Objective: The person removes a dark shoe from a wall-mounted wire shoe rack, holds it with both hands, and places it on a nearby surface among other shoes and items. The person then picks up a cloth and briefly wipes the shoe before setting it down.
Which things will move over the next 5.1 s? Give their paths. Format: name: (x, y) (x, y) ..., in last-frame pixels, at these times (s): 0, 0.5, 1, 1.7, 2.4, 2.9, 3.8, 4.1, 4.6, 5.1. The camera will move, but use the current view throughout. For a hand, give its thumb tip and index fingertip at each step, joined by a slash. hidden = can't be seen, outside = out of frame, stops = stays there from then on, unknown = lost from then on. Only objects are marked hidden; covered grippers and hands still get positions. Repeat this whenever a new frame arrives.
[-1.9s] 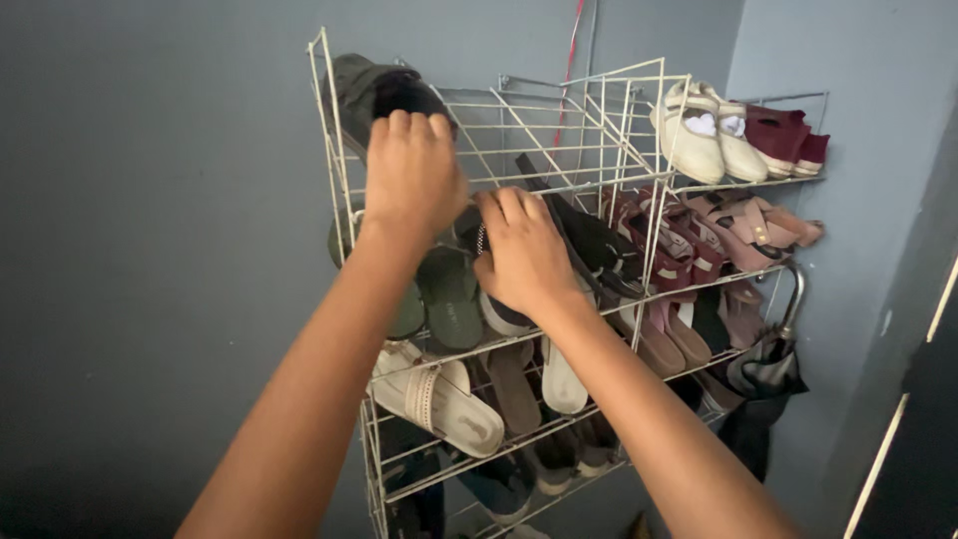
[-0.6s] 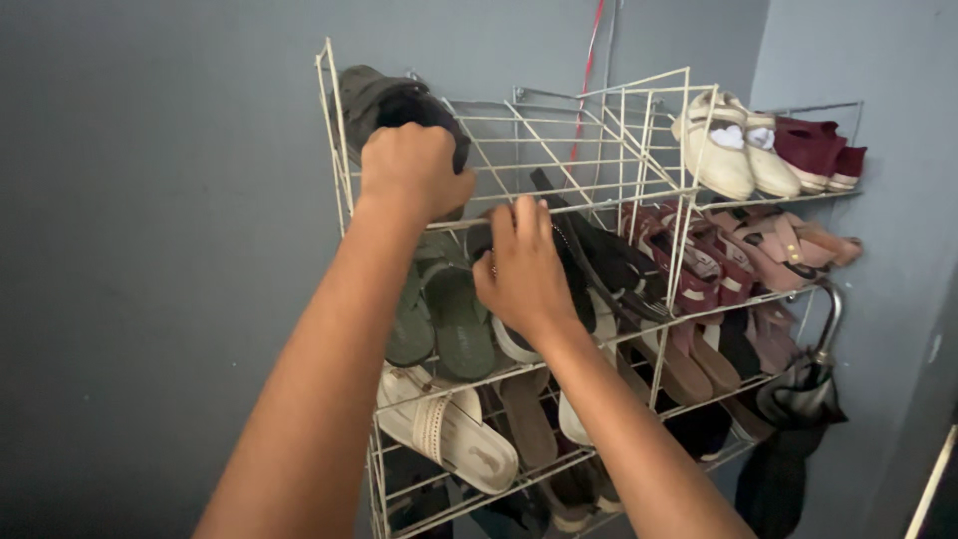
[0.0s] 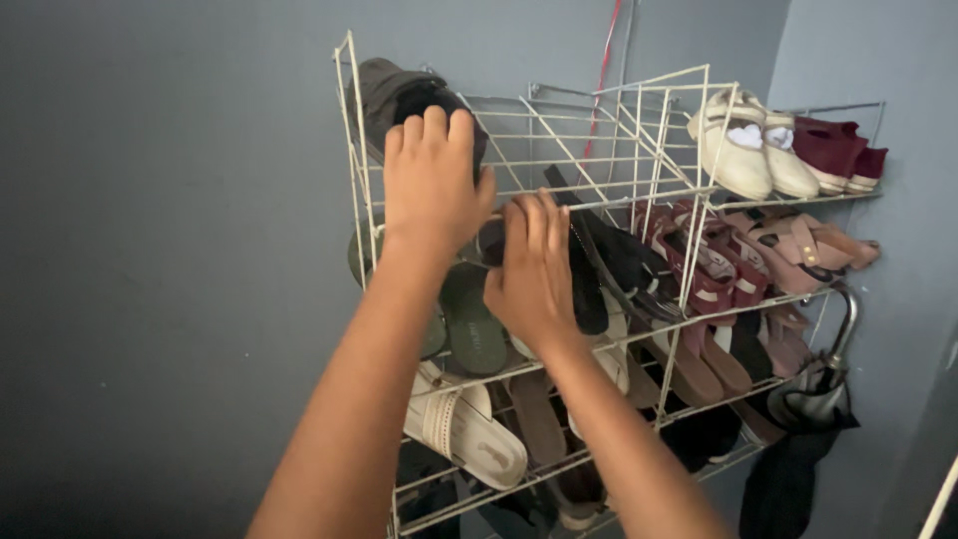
dark grey velcro-strap shoe: (412, 102) (411, 98) (409, 100) (399, 100) (409, 115) (410, 109) (441, 76) (429, 76) (437, 74) (459, 63)
left hand: (484, 169)/(463, 135) (481, 143)/(454, 157) (479, 140)/(450, 161) (469, 148)/(426, 169) (447, 138)/(413, 127) (463, 150)/(428, 158) (476, 214)/(469, 202) (478, 207)/(468, 199) (475, 212)/(471, 203) (476, 203)/(478, 205)
right hand: (505, 266)/(508, 206) (502, 267)/(509, 203) (499, 266)/(506, 206) (495, 269)/(502, 205) (492, 273)/(504, 207) (493, 274)/(505, 206) (495, 275)/(505, 208) (495, 285)/(509, 208) (497, 288)/(509, 204) (494, 294)/(511, 202)

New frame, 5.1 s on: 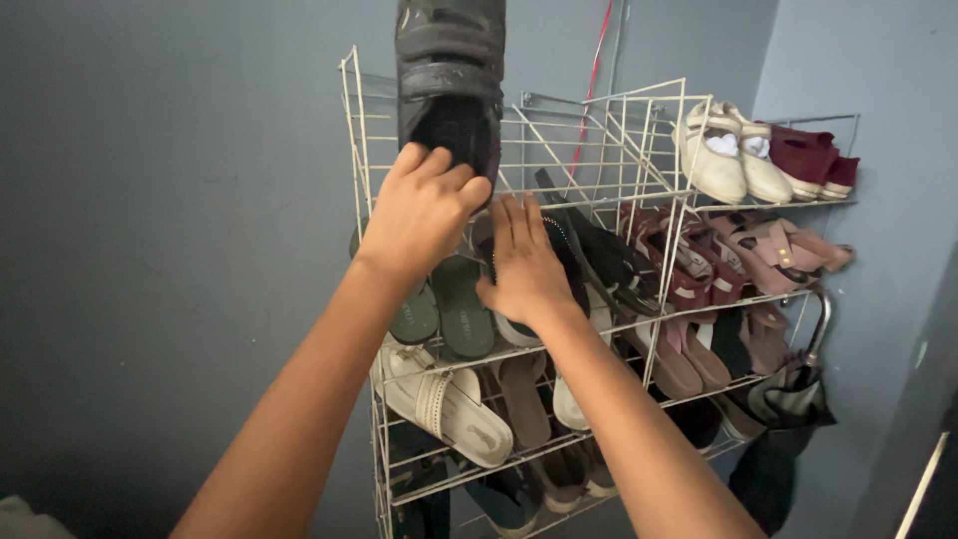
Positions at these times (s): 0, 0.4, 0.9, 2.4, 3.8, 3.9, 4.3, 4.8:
dark grey velcro-strap shoe: (451, 78) (444, 103) (425, 178) (420, 276) (418, 315) (423, 316) (436, 314) (435, 322)
left hand: (466, 200)/(467, 201) (466, 235)/(467, 231) (450, 294)/(453, 292) (444, 416)/(446, 411) (440, 457)/(442, 454) (443, 458)/(444, 453) (458, 461)/(456, 458) (461, 467)/(465, 452)
right hand: (484, 284)/(500, 201) (483, 283)/(503, 201) (483, 278)/(498, 202) (487, 282)/(500, 209) (495, 314)/(495, 255) (496, 323)/(495, 309) (464, 372)/(497, 417) (464, 379)/(492, 420)

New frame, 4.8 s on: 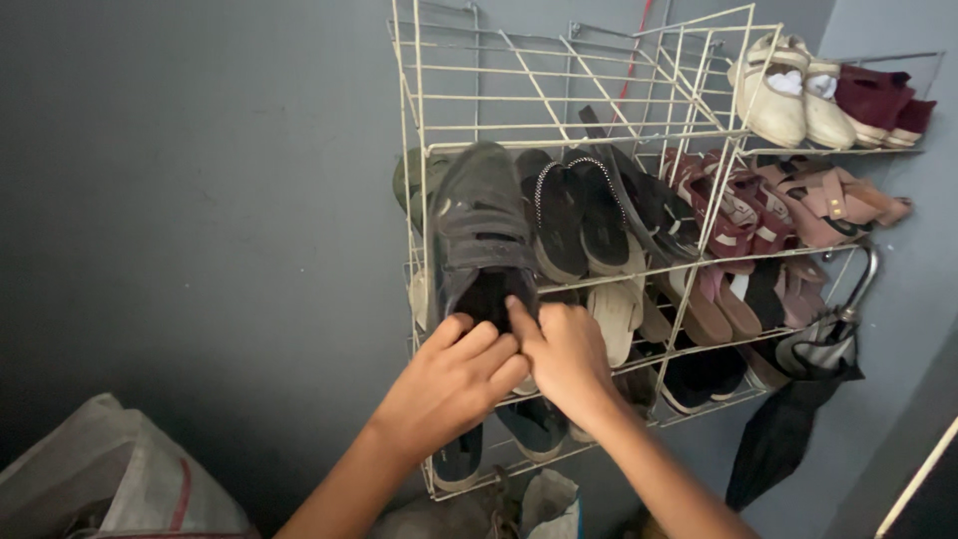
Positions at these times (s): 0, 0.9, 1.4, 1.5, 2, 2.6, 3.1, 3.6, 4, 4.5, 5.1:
dark grey velcro-strap shoe: (484, 247) (486, 289) (483, 297) (478, 297) (473, 304) (468, 322) (478, 344) (486, 361) (486, 380) (491, 397) (492, 412)
left hand: (506, 380)/(511, 368) (458, 343)/(434, 363) (443, 339)/(429, 365) (441, 340)/(429, 367) (435, 352)/(424, 382) (434, 367)/(420, 395) (447, 388)/(430, 414) (458, 407)/(440, 432) (458, 428)/(445, 456) (466, 447)/(450, 475) (466, 460)/(453, 489)
right hand: (508, 303)/(532, 344) (516, 335)/(530, 370) (501, 342)/(520, 378) (495, 348)/(516, 380) (488, 370)/(508, 389) (488, 383)/(508, 405) (501, 400)/(523, 426) (510, 417)/(528, 441) (516, 434)/(535, 458) (523, 451)/(546, 479) (521, 467)/(535, 490)

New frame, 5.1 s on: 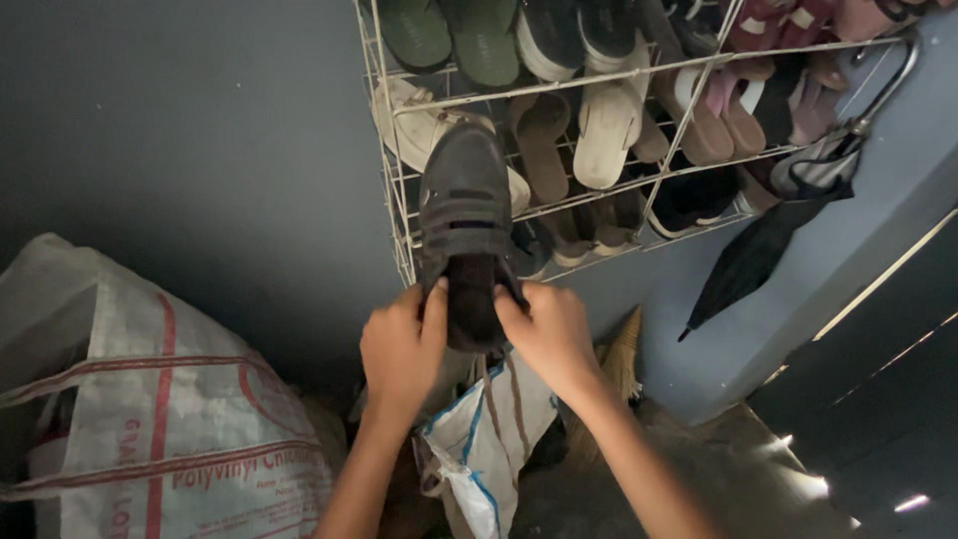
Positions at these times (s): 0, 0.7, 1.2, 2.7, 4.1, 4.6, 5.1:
dark grey velcro-strap shoe: (467, 235) (465, 251) (468, 281) (498, 338) (466, 318) (467, 326) (480, 329)
left hand: (440, 283)/(428, 311) (440, 302)/(428, 329) (441, 327)/(435, 349) (480, 381)/(467, 407) (457, 377)/(457, 400) (462, 381)/(457, 404) (467, 385)/(462, 409)
right hand: (498, 288)/(512, 309) (498, 301)/(516, 322) (500, 330)/(514, 350) (526, 378)/(531, 390) (493, 403)/(501, 441) (500, 397)/(509, 431) (506, 393)/(515, 430)

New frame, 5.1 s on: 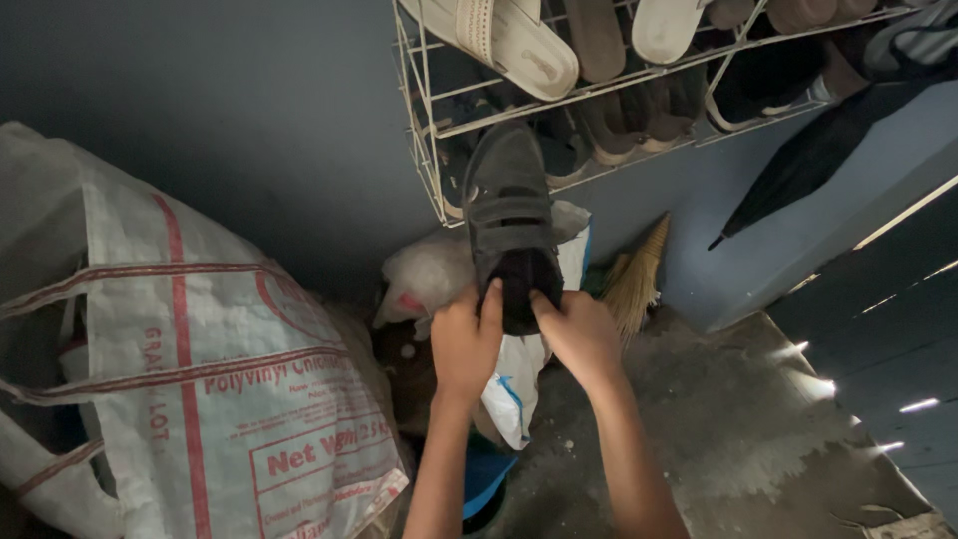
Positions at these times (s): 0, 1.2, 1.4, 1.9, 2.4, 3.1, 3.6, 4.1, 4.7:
dark grey velcro-strap shoe: (510, 226) (539, 237) (553, 239) (591, 239) (607, 244) (594, 241) (581, 242) (582, 246) (614, 258)
left hand: (496, 284)/(489, 310) (521, 289)/(511, 315) (534, 291)/(522, 317) (571, 292)/(555, 316) (588, 292)/(573, 318) (570, 285)/(555, 310) (555, 288)/(546, 309) (555, 288)/(543, 312) (578, 294)/(570, 312)
right hand: (536, 295)/(543, 334) (565, 299)/(568, 322) (578, 300)/(580, 325) (613, 304)/(616, 336) (630, 308)/(629, 341) (612, 304)/(609, 336) (600, 305)/(597, 335) (596, 308)/(596, 339) (616, 322)/(611, 352)

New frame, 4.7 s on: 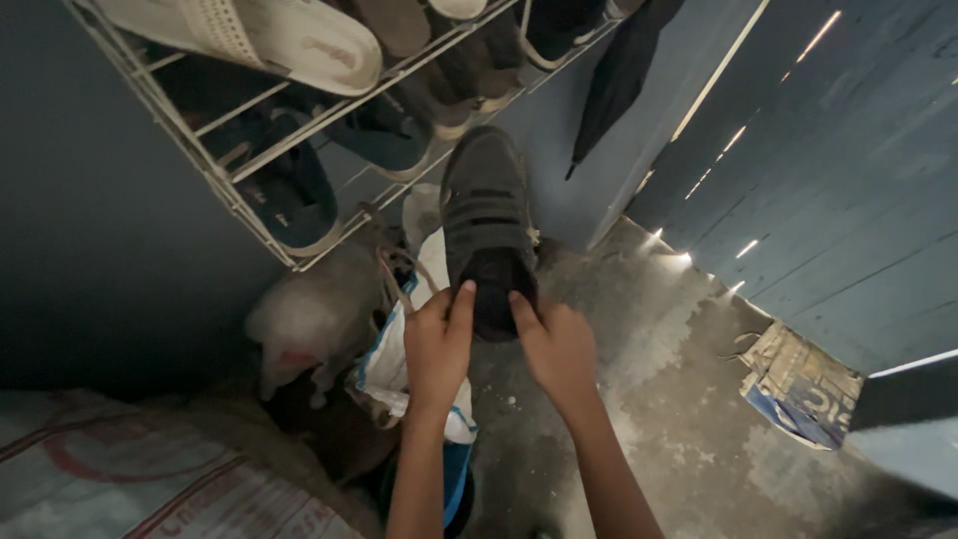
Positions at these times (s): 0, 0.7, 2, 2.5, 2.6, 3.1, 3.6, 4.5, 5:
dark grey velcro-strap shoe: (488, 232) (536, 228) (610, 236) (642, 252) (647, 255) (679, 275) (692, 281) (676, 287) (662, 286)
left hand: (468, 285)/(469, 304) (515, 279)/(509, 299) (601, 305)/(579, 333) (634, 319)/(610, 341) (638, 322)/(613, 346) (677, 345)/(650, 370) (695, 355)/(669, 371) (684, 350)/(642, 376) (663, 350)/(636, 360)
right hand: (516, 294)/(525, 323) (562, 295)/(564, 321) (630, 310)/(649, 326) (661, 333)/(665, 336) (669, 336)/(668, 345) (701, 357)/(699, 353) (712, 364)/(715, 365) (718, 365)/(710, 356) (696, 361)/(694, 354)

